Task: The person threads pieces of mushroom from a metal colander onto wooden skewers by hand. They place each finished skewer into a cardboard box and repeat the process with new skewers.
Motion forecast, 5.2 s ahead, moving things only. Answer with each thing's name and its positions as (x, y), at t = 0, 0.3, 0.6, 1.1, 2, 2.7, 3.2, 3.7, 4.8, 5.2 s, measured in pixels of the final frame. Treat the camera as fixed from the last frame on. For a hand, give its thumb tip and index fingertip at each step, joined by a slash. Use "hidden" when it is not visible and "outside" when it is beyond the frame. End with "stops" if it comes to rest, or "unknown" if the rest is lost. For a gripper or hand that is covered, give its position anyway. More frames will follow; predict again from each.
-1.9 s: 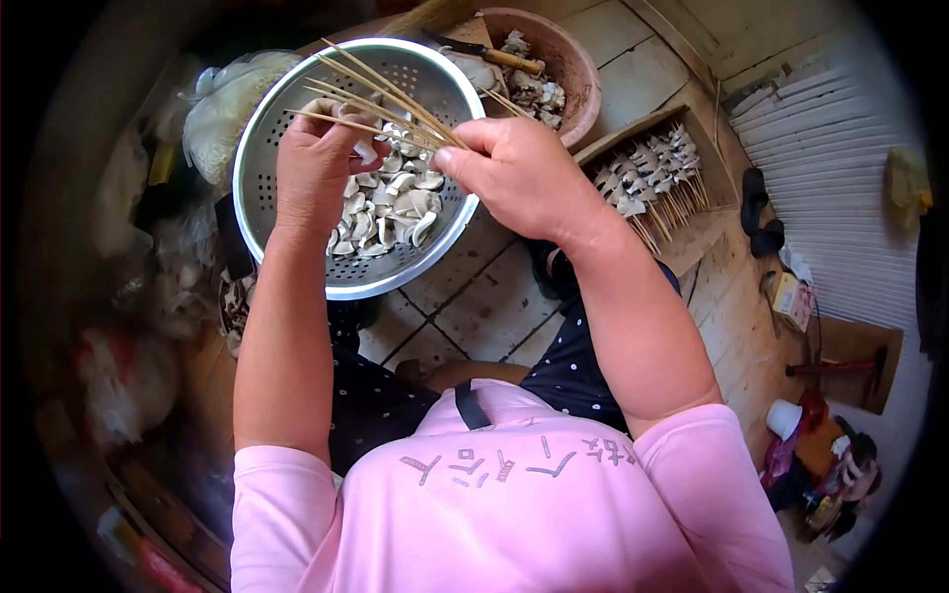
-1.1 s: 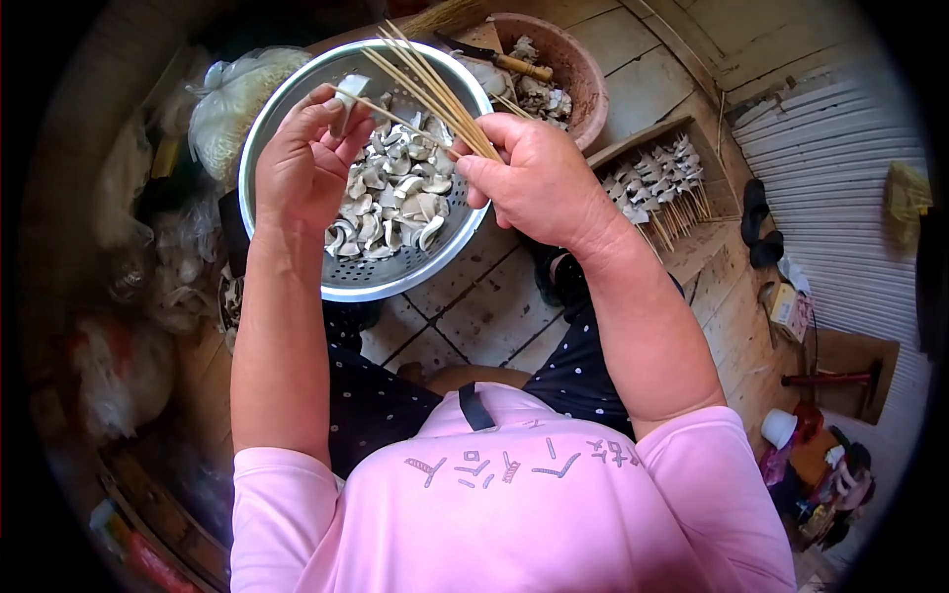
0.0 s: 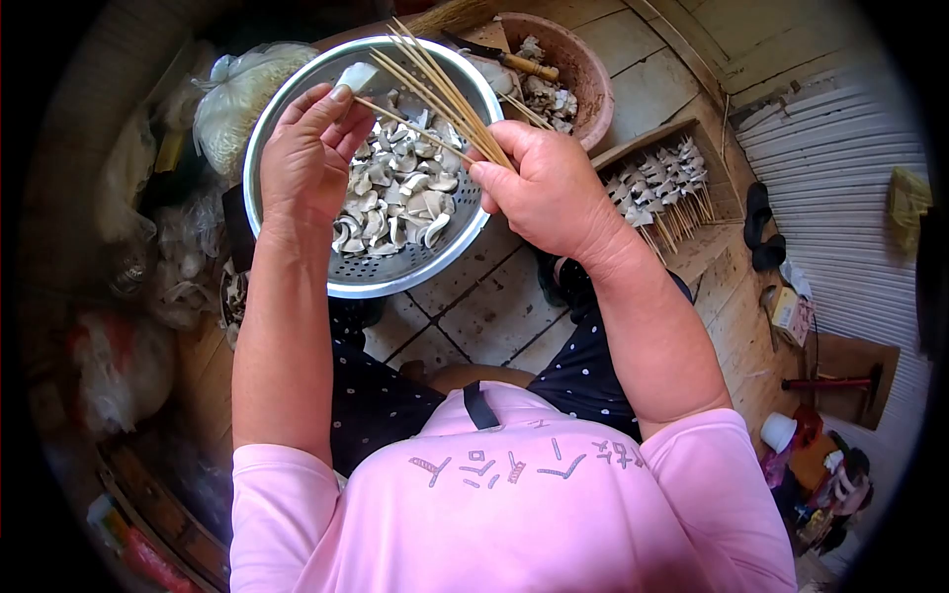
bundle of wooden skewers: (452, 101) (448, 99) (451, 94) (468, 82) (493, 68) (473, 76) (474, 84) (483, 81) (514, 75) (509, 75)
single wooden skewer: (411, 126) (407, 116) (389, 109) (383, 108) (413, 76) (393, 99) (389, 109) (399, 107) (419, 71) (419, 73)
broad white mushroom piece: (353, 82) (416, 105) (388, 88) (435, 108) (451, 88) (438, 107) (437, 117) (445, 118) (465, 87) (466, 87)
grey-white mushroom piece: hidden hidden hidden hidden hidden (322, 91) (301, 82) (347, 79) (429, 77) (430, 79)
left hand: (336, 89)/(327, 88) (403, 110)/(394, 104) (372, 97)/(363, 92) (422, 116)/(415, 106) (399, 157)/(404, 149) (308, 88)/(329, 83) (283, 87)/(298, 82) (330, 86)/(346, 82) (427, 199)/(408, 196) (441, 205)/(425, 205)
right hand: (477, 167)/(476, 163) (467, 164)/(471, 161) (468, 151)/(469, 153) (470, 138)/(466, 141) (493, 119)/(486, 121) (476, 139)/(473, 134) (475, 144)/(474, 140) (482, 147)/(477, 145) (505, 121)/(493, 121) (502, 120)/(492, 118)

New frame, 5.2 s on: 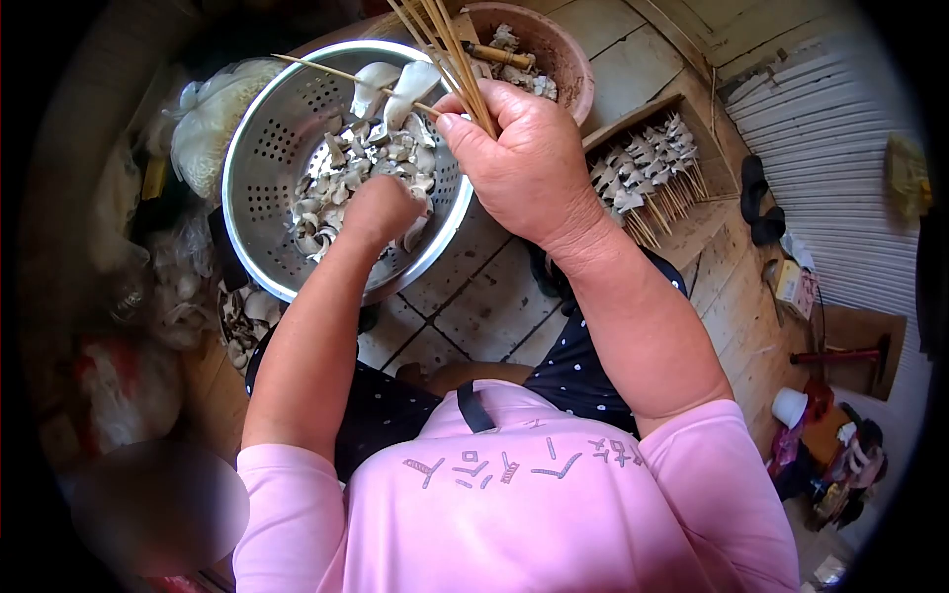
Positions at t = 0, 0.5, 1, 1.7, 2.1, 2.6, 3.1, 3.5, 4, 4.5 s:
bundle of wooden skewers: (455, 70) (427, 78) (416, 85) (426, 87) (426, 87) (444, 73) (430, 75) (427, 75) (412, 83) (415, 84)
single wooden skewer: (360, 82) (348, 115) (335, 125) (353, 124) (357, 128) (362, 105) (358, 108) (356, 112) (338, 127) (338, 128)
broad white mushroom piece: (411, 89) (398, 118) (386, 126) (399, 125) (402, 129) (408, 109) (404, 113) (403, 115) (391, 128) (393, 128)
grey-white mushroom piece: (372, 86) (362, 117) (348, 128) (365, 125) (371, 130) (376, 110) (370, 111) (371, 115) (356, 130) (358, 130)
curved grey mushroom piece: hidden (293, 100) (254, 104) (320, 104) (351, 112) (347, 97) (341, 98) (340, 104) (326, 119) (327, 120)
grey-white mushroom piece: hidden hidden hidden hidden hidden hidden hidden (352, 145) (270, 110) (259, 106)
left hand: (418, 207)/(402, 208) (273, 110)/(291, 106) (234, 113)/(245, 110) (294, 108)/(308, 108) (333, 112)/(345, 119) (352, 142)/(357, 146) (387, 208)/(391, 197) (347, 137)/(356, 120) (250, 115)/(252, 96) (238, 108)/(245, 97)
right hand: (450, 119)/(444, 117) (439, 137)/(440, 142) (426, 151)/(428, 146) (439, 149)/(443, 143) (442, 148)/(442, 145) (448, 130)/(448, 130) (444, 132)/(447, 138) (447, 134)/(449, 136) (433, 150)/(434, 144) (434, 151)/(436, 147)

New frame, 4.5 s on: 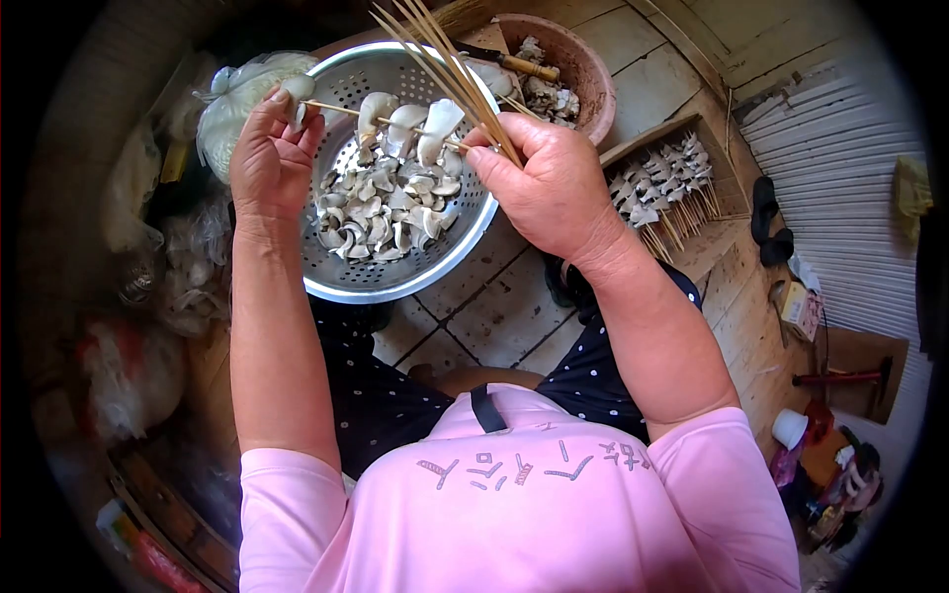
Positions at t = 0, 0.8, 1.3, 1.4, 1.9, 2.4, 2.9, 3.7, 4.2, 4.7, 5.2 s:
bundle of wooden skewers: (463, 87) (468, 87) (464, 91) (465, 91) (482, 86) (486, 87) (486, 84) (485, 78) (469, 83) stops
single wooden skewer: (385, 122) (396, 126) (400, 126) (402, 124) (410, 111) (406, 107) (409, 108) (414, 108) (396, 115) (401, 116) (405, 117)
broad white mushroom piece: (439, 127) (447, 132) (448, 133) (449, 131) (454, 120) (455, 117) (458, 118) (464, 119) (451, 124) stops
grey-white mushroom piece: (405, 126) (413, 130) (416, 130) (417, 128) (423, 116) (423, 113) (426, 114) (432, 114) (418, 121) stops
curved grey mushroom piece: (375, 113) (384, 115) (393, 116) (394, 114) (398, 102) (396, 97) (399, 97) (404, 97) (390, 106) stops
grey-white mushroom piece: (298, 95) (331, 96) (376, 105) (377, 104) (371, 97) (372, 94) (375, 93) (380, 91) (365, 101) stops
small grey mushroom piece: hidden hidden hidden hidden hidden hidden hidden hidden (305, 90) (312, 87) (332, 87)
left hand: (278, 94)/(283, 85) (310, 92)/(312, 88) (361, 99)/(364, 97) (360, 99)/(362, 99) (330, 88)/(345, 91) (419, 174)/(417, 165) (419, 233)/(429, 218) (357, 109)/(371, 115) (290, 104)/(312, 99) (298, 99)/(314, 98) (316, 99)/(330, 103)
right hand: (478, 153)/(477, 149) (484, 152)/(485, 151) (481, 155)/(482, 152) (486, 153)/(486, 153) (492, 144)/(492, 142) (493, 139)/(493, 137) unknown

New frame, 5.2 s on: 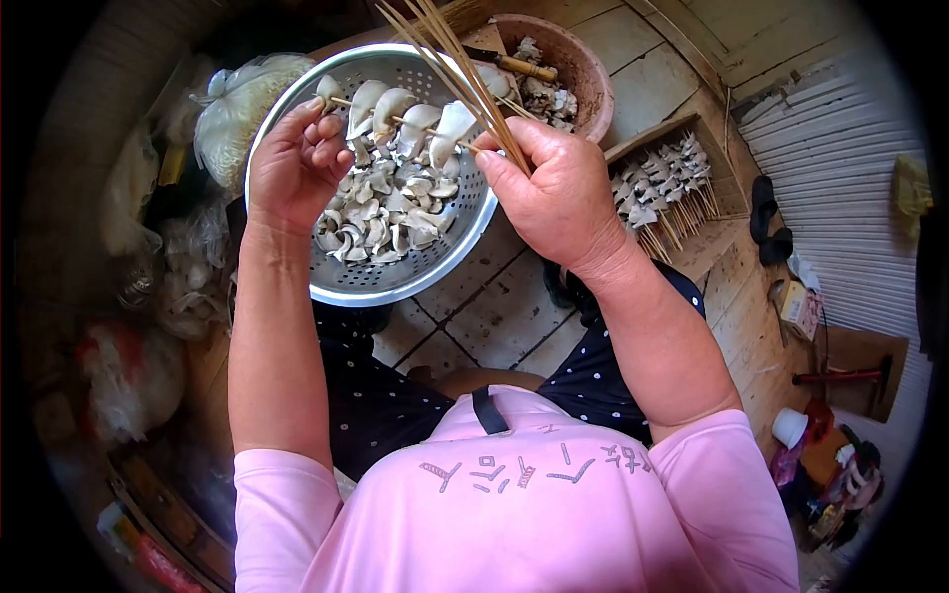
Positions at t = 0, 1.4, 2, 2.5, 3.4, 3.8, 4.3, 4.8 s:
bundle of wooden skewers: (470, 87) (503, 61) (561, 33) (566, 28) (504, 48) (507, 52) (511, 55) (507, 67)
single wooden skewer: (400, 120) (421, 91) (490, 19) (525, 32) (483, 62) stops
broad white mushroom piece: (451, 130) (467, 105) (516, 44) (537, 52) (496, 80) (497, 82) (500, 83) (502, 90)
grey-white mushroom piece: (417, 126) (434, 100) (488, 33) (518, 42) (480, 72) (481, 75) (486, 75) (489, 81)
curved grey mushroom piece: (390, 110) (408, 78) outside (551, 9) (493, 40) (485, 45) stops
grey-white mushroom piece: (365, 105) (380, 74) outside (537, 2) (482, 34) (474, 38) stops
small grey mushroom piece: (328, 90) (354, 70) outside outside (473, 27) (462, 32) stops
left hand: (311, 103)/(326, 106) (336, 101)/(353, 105) (353, 108)/(370, 103) (365, 109)/(378, 103) (376, 112)/(390, 105) (386, 115)/(398, 109) (395, 115)/(406, 109) (398, 118)/(409, 111)
right hand: (489, 154)/(489, 152) (507, 128)/(501, 129) (541, 68)/(535, 74) (555, 68)/(549, 73) (511, 89)/(511, 89) (510, 91)/(511, 90) (515, 93)/(514, 95) (520, 107)/(517, 105)

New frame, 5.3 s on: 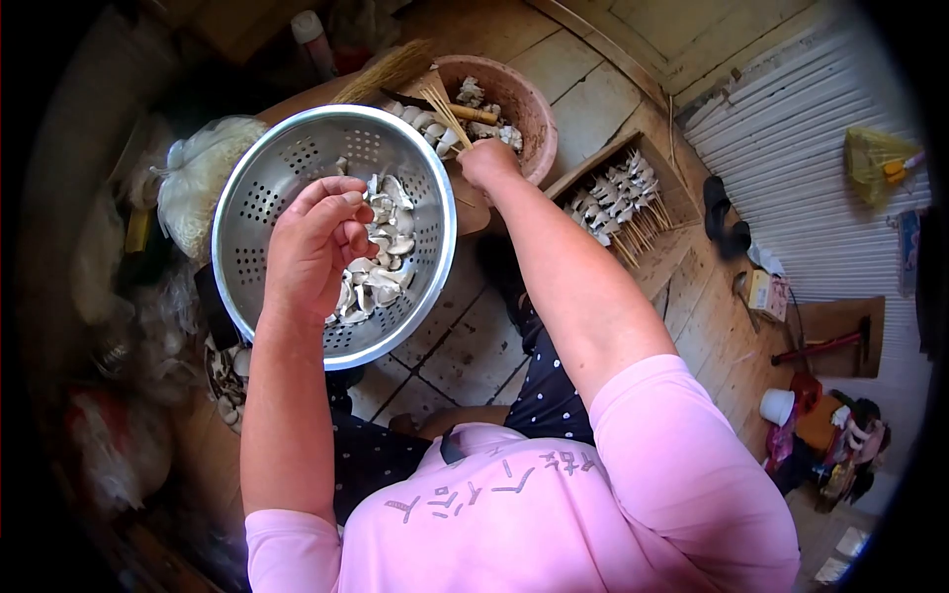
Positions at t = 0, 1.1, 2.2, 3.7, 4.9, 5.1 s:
bundle of wooden skewers: (449, 116) (393, 112) (368, 163) (365, 177) stops
single wooden skewer: hidden hidden (345, 177) (351, 197) (331, 200) (332, 199)
slender white mushroom piece: hidden hidden (319, 188) (285, 178) (366, 202) (374, 203)
left hand: (350, 193)/(360, 184) (394, 258)/(389, 244) (319, 194)/(330, 194) (270, 185)/(293, 183) (354, 202)/(365, 207) (368, 207)/(378, 212)
right hand: (467, 159)/(464, 159) (424, 157)/(424, 159) (406, 203)/(413, 202) (410, 219)/(412, 217) (405, 215)/(406, 212) (404, 213)/(405, 212)

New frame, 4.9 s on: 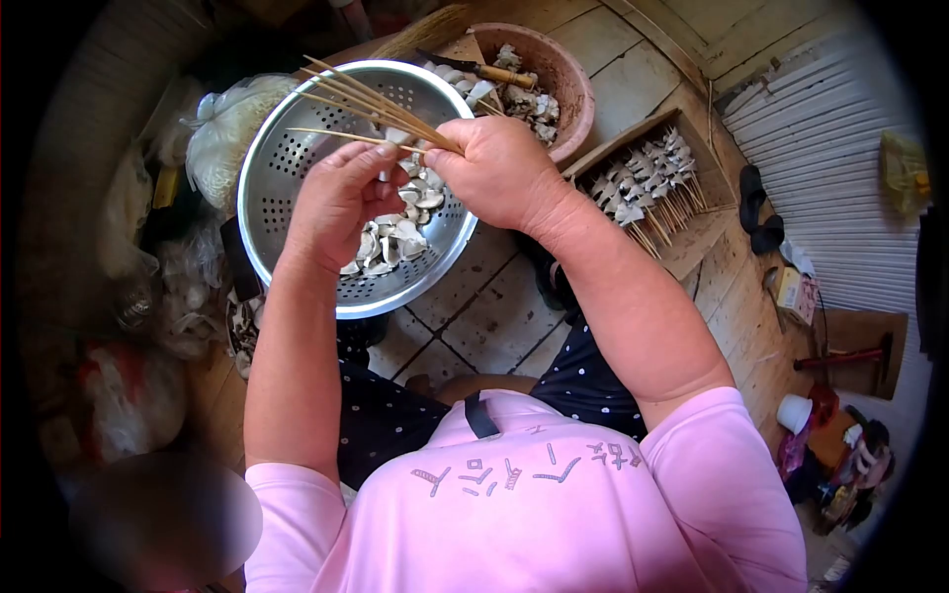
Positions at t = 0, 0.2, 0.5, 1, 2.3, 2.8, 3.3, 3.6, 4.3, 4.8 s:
bundle of wooden skewers: (393, 113) (394, 112) (417, 88) (404, 97) (403, 110) (407, 113) (414, 109) (422, 107) (402, 119) (412, 101)
single wooden skewer: (359, 138) (360, 137) (379, 105) (371, 114) (358, 133) (360, 136) (367, 137) (375, 138) (368, 149) (371, 118)
slender white mushroom piece: (394, 142) (402, 143) (417, 120) (411, 131) (407, 145) (410, 148) (415, 148) (421, 148) (412, 157) (415, 134)
wedge-shaped mushroom piece: hidden hidden hidden hidden (278, 125) (277, 124) (291, 118) (307, 123) (385, 145) (388, 122)
left hand: (382, 141)/(393, 148) (395, 145)/(405, 153) (397, 169)/(400, 172) (402, 240)/(412, 230) (268, 130)/(268, 121) (268, 126)/(271, 123) (279, 126)/(273, 119) (298, 128)/(293, 120) (381, 141)/(375, 137) (396, 198)/(395, 194)
right hand: (433, 154)/(434, 154) (432, 152)/(434, 154) (444, 130)/(445, 133) (443, 133)/(442, 139) (437, 152)/(437, 151) (439, 156)/(440, 154) (445, 156)/(445, 156) (450, 156)/(448, 156) (442, 162)/(440, 154) (448, 142)/(449, 135)

